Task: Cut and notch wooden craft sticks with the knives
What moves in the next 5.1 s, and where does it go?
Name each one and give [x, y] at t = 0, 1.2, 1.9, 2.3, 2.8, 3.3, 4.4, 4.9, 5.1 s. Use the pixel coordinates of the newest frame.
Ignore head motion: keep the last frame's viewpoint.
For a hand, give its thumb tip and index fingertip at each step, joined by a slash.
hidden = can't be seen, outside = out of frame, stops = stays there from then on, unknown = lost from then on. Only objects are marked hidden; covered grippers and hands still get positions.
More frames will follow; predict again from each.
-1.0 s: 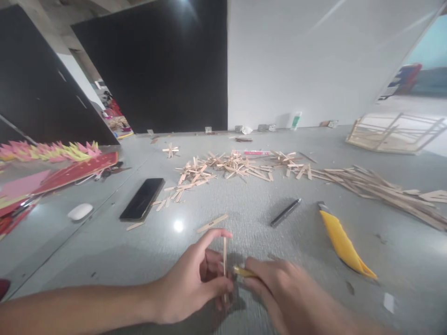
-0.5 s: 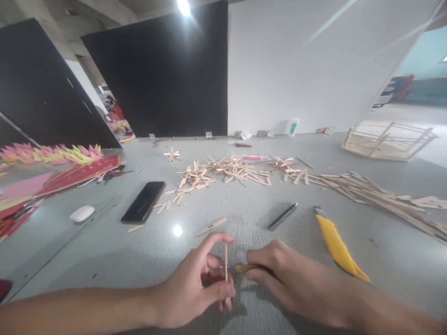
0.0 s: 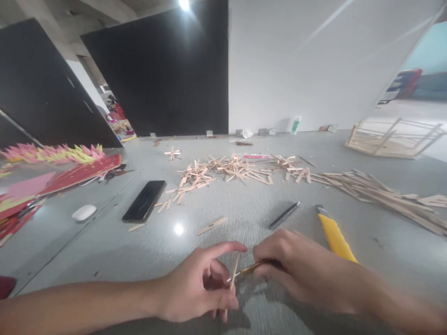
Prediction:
slim craft knife with black and yellow handle: [254, 267] [249, 271] [249, 278] [251, 282] [255, 287] [256, 283] [261, 282] [263, 272] [263, 272]
left hand: [244, 310]/[244, 254] [244, 298]/[237, 250] [242, 310]/[235, 257] [241, 305]/[229, 258] [241, 315]/[229, 266] [234, 317]/[227, 270] [229, 332]/[230, 284] [228, 319]/[231, 276] [229, 313]/[232, 274]
right hand: [254, 265]/[276, 284] [249, 267]/[269, 280] [253, 276]/[278, 291] [250, 283]/[266, 305] [263, 283]/[273, 312] [262, 277]/[269, 298] [262, 275]/[272, 299] [261, 263]/[275, 284] [262, 263]/[277, 284]

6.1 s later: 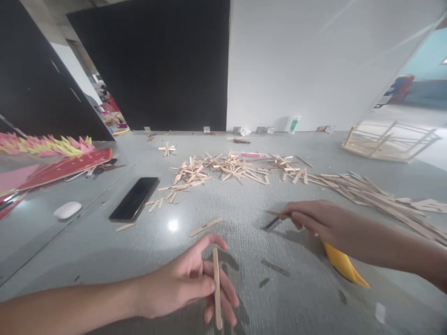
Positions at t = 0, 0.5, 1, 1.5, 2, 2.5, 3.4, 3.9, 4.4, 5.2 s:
wooden craft stick with pen markings: [217, 287] [217, 265] [210, 259] [216, 263] [206, 263] [192, 246] [206, 252] [212, 276] [211, 278] [219, 279]
slim craft knife with black and yellow handle: [286, 216] [265, 211] [252, 242] [251, 241] [251, 243] [248, 242] [258, 219] [253, 228] stops
large yellow utility knife: [340, 260] [340, 260] [340, 260] [340, 260] [340, 260] [340, 260] [340, 260] [340, 260] [329, 232] [312, 188]
left hand: [224, 286]/[226, 258] [225, 292]/[227, 257] [211, 276]/[214, 262] [194, 269]/[218, 254] [199, 274]/[212, 247] [187, 256]/[208, 289] [211, 261]/[211, 242] [208, 277]/[215, 242] [187, 247]/[202, 216] [225, 303]/[227, 255]
right hand: [288, 212]/[281, 221] [269, 221]/[259, 211] [262, 251]/[249, 239] [257, 248]/[245, 237] [254, 249]/[243, 239] [254, 251]/[243, 240] [267, 235]/[251, 227] unknown

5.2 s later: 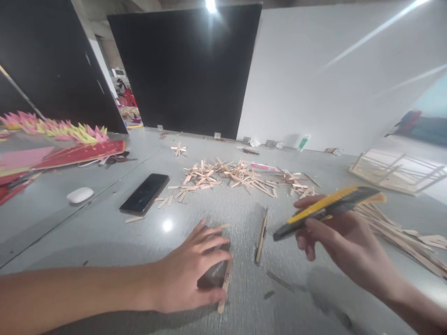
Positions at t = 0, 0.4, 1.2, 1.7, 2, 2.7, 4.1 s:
wooden craft stick with pen markings: [226, 284] [227, 286] [231, 305] [231, 308] [234, 306] stops
large yellow utility knife: [328, 207] [294, 272] [313, 303] [310, 309] [306, 300] [307, 284] [315, 315]
left hand: [230, 309]/[233, 261] [229, 306]/[235, 267] outside/[248, 282] outside/[248, 284] outside/[253, 284] outside/[258, 278] outside/[259, 287]
right hand: [304, 214]/[294, 213] [263, 276]/[263, 280] [243, 287]/[254, 304] [243, 292]/[248, 303] [238, 285]/[252, 305] [241, 276]/[260, 300] [242, 284]/[259, 309]

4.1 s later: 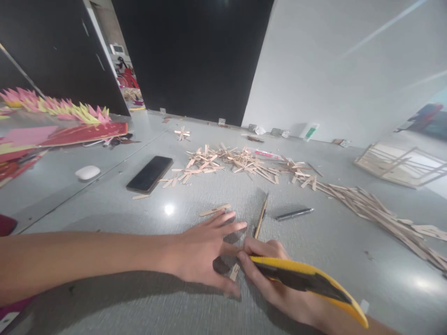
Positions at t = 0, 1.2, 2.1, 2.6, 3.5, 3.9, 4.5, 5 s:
large yellow utility knife: [306, 280] [306, 271] [308, 282] [306, 273] [308, 277] [303, 272] [302, 277] [303, 273]
left hand: [241, 318]/[256, 258] [240, 319]/[257, 255] [242, 314]/[251, 258] [242, 318]/[256, 259] [240, 314]/[252, 258] [241, 316]/[254, 262] [239, 311]/[248, 264] [240, 315]/[253, 260]

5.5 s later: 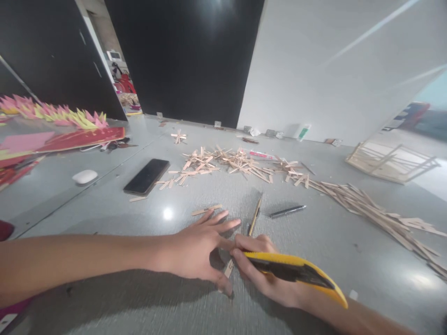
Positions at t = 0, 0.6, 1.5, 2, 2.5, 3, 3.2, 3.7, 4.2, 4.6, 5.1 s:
large yellow utility knife: [293, 270] [292, 267] [292, 261] [293, 273] [291, 267] [289, 260] [288, 263] [289, 275] [290, 265] [289, 261] [287, 266]
left hand: [234, 309]/[248, 258] [235, 307]/[247, 258] [234, 306]/[246, 265] [238, 306]/[242, 260] [236, 302]/[242, 260] [237, 308]/[246, 261] [235, 307]/[244, 264] [234, 309]/[237, 261] [235, 307]/[243, 260] [235, 308]/[247, 257] [236, 306]/[240, 260]

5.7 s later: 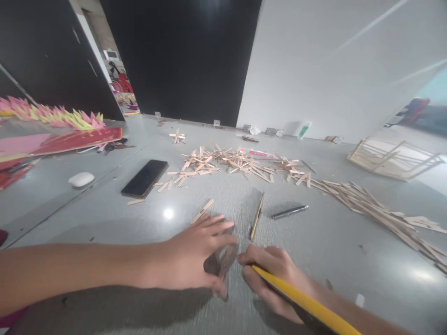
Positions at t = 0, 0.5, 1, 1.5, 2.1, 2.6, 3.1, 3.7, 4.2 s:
wooden craft stick with pen markings: [226, 263] [215, 246] [211, 244] [211, 246] [211, 248] [213, 252] [217, 252] [223, 264] [226, 265]
large yellow utility knife: [300, 300] [268, 290] [262, 284] [260, 285] [284, 272] [260, 245] [295, 244] [279, 256] [276, 257]
left hand: [231, 306]/[240, 245] [227, 224]/[228, 216] [218, 267]/[236, 227] [217, 267]/[238, 226] [216, 264]/[236, 217] [221, 255]/[229, 234] [221, 284]/[235, 237] [222, 296]/[240, 239] [226, 299]/[241, 238]
right hand: [243, 269]/[243, 276] [244, 269]/[236, 269] [245, 271]/[234, 273] [242, 268]/[234, 270] [245, 253]/[243, 256] [263, 224]/[253, 193] [278, 234]/[256, 214] [287, 258]/[266, 249] [272, 269]/[245, 251]

